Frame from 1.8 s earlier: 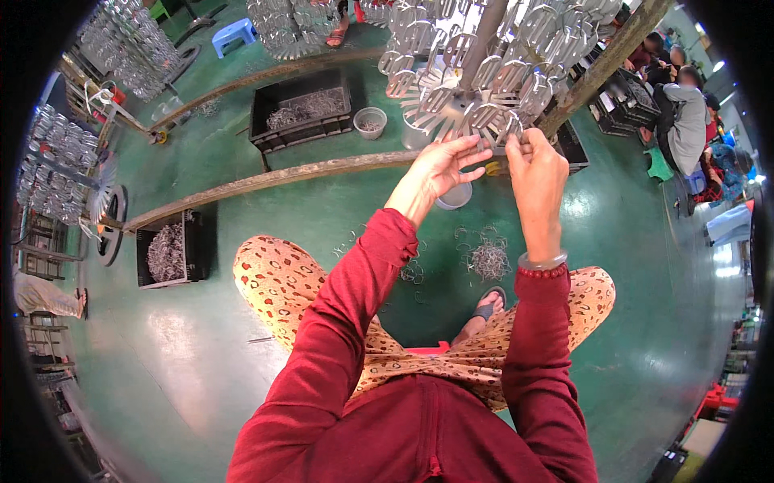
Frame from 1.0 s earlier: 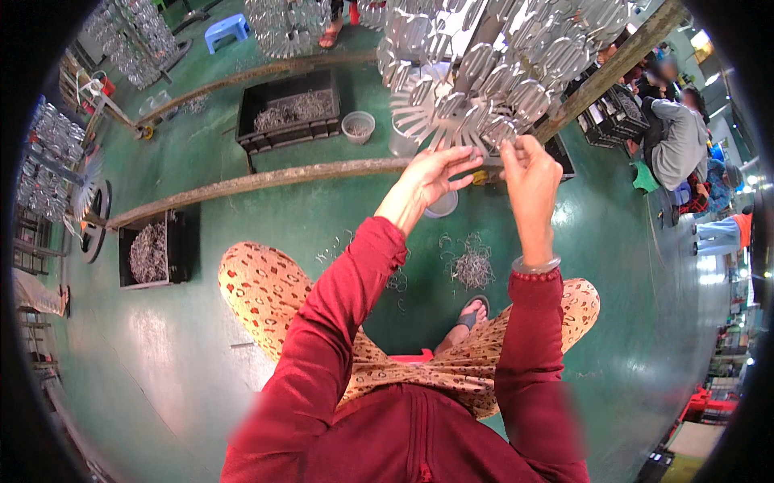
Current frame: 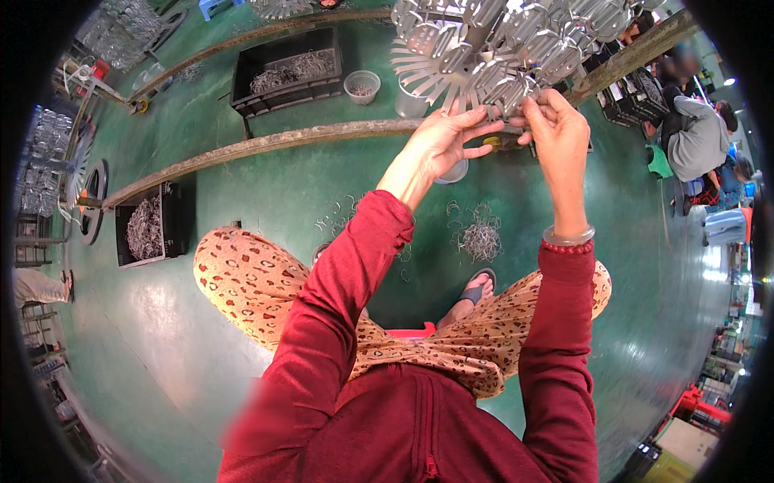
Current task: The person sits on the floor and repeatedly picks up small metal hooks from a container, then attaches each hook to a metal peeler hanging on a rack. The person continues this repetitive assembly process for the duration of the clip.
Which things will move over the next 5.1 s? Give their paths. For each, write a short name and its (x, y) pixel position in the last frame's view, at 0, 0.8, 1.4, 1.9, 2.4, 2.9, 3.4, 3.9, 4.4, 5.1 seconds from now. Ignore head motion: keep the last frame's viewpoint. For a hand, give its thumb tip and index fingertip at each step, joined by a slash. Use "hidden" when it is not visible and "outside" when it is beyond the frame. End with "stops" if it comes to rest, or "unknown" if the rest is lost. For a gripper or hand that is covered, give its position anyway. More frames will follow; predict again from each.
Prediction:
hanging metal rack with spoked disc: (484, 36) (474, 20) (467, 8) (467, 8) (467, 8) (467, 8) (467, 8) outside outside (477, 1)
metal peeler: (518, 97) (504, 87) (493, 79) (526, 114) (540, 130) (537, 136) (513, 106) (484, 78) (478, 86) (489, 84)
small metal wire hook: hidden hidden hidden (517, 136) (527, 144) (523, 152) (500, 127) (472, 99) (474, 104) (476, 107)
left hand: (481, 109)/(482, 103) (443, 198)/(441, 197) (442, 225)/(441, 223) (513, 143)/(514, 141) (522, 141)/(521, 140) (514, 159)/(512, 154) (420, 113)/(438, 115) (439, 84)/(452, 94) (445, 90)/(454, 95) (453, 99)/(460, 103)
right hand: (524, 98)/(522, 101) (518, 92)/(519, 97) (502, 94)/(507, 88) (536, 123)/(534, 125) (546, 139)/(544, 137) (538, 147)/(536, 146) (508, 121)/(512, 118) (483, 90)/(483, 81) (488, 95)/(488, 84) (485, 99)/(486, 93)

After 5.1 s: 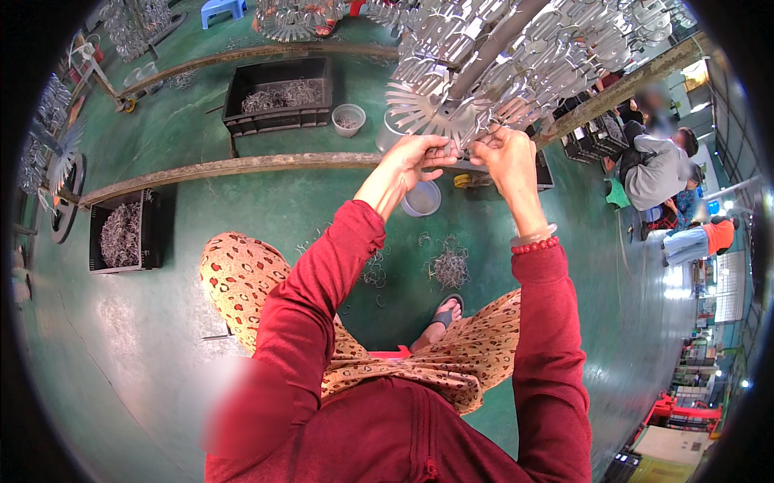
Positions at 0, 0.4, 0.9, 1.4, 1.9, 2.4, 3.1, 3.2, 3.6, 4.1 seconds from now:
hanging metal rack with spoked disc: (484, 60) (483, 64) (485, 75) (492, 60) (500, 50) (493, 44) (484, 51) (484, 49) (486, 49) (494, 46)
metal peeler: (479, 130) (484, 132) (487, 140) (480, 141) (477, 141) (462, 134) hidden hidden hidden hidden
left hand: (444, 140)/(449, 145) (440, 138)/(445, 142) (447, 144)/(452, 147) (443, 141)/(448, 145) (440, 141)/(446, 141) (444, 146)/(448, 144) (456, 153)/(456, 147) stops
right hand: (475, 143)/(476, 138) (477, 148)/(478, 141) (486, 146)/(485, 141) (487, 154)/(486, 145) (488, 157)/(489, 136) (480, 151)/(482, 133) (493, 156)/(497, 143) (494, 153)/(501, 141) (494, 140)/(518, 121) (496, 139)/(514, 126)

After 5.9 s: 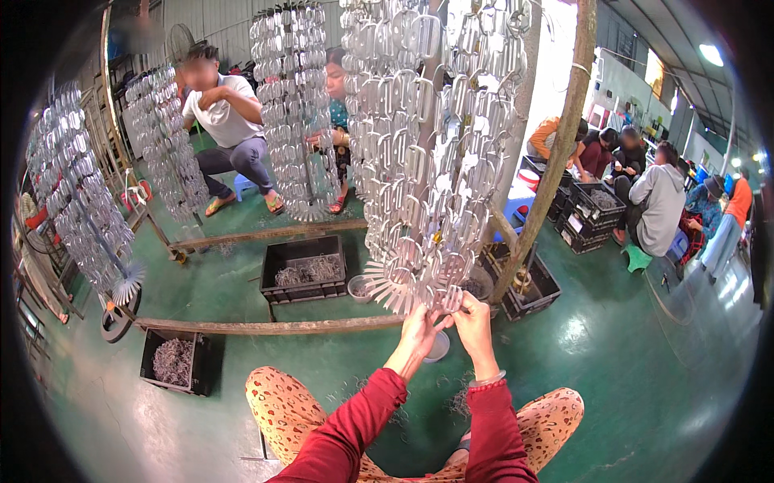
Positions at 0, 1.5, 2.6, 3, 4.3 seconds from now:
hanging metal rack with spoked disc: (429, 157) (418, 186) (408, 110) (403, 205) (416, 227)
metal peeler: (452, 298) (484, 304) hidden hidden hidden
left hand: (429, 301)/(433, 296) (419, 297)/(424, 296) (412, 295)/(418, 292) (406, 295)/(413, 291) (417, 295)/(423, 293)
right hand: (447, 306)/(443, 299) (485, 311)/(478, 298) (437, 302)/(438, 304) (457, 308)/(458, 301) (446, 288)/(448, 285)

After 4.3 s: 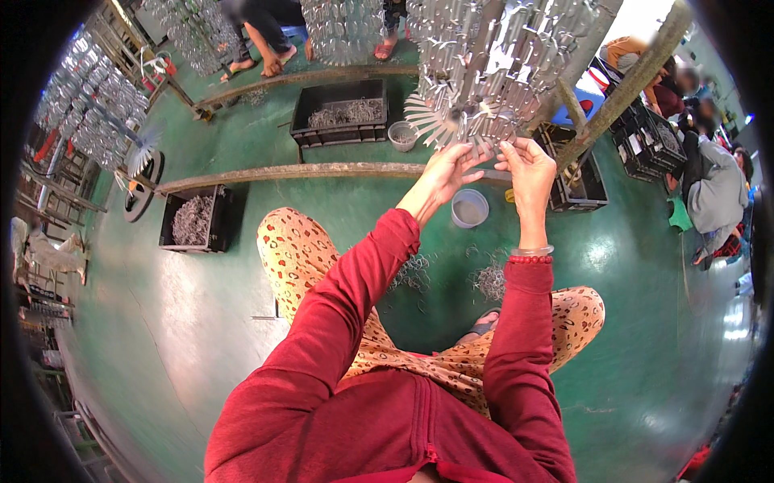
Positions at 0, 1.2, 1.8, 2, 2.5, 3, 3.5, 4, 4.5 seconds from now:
hanging metal rack with spoked disc: (478, 66) (505, 78) hidden hidden hidden (472, 79) stops
metal peeler: (504, 133) (526, 141) hidden hidden hidden hidden (504, 152) (536, 165) (536, 178)
small metal wire hook: hidden hidden hidden hidden hidden (469, 251) (464, 249) (492, 229) (525, 190)
left hand: (466, 145)/(473, 146) (495, 159)/(497, 152) (498, 169)/(500, 154) (461, 204)/(464, 199) (412, 236)/(414, 234) (463, 249)/(460, 248) (460, 247)/(459, 244) (482, 229)/(487, 226) (523, 181)/(527, 179)
right hand: (502, 143)/(505, 141) (516, 150)/(514, 143) (521, 143)/(518, 143) (523, 143)/(519, 140) (508, 143)/(506, 137) (510, 149)/(512, 143) (511, 155)/(511, 151) (538, 173)/(534, 167) (535, 188)/(533, 185)

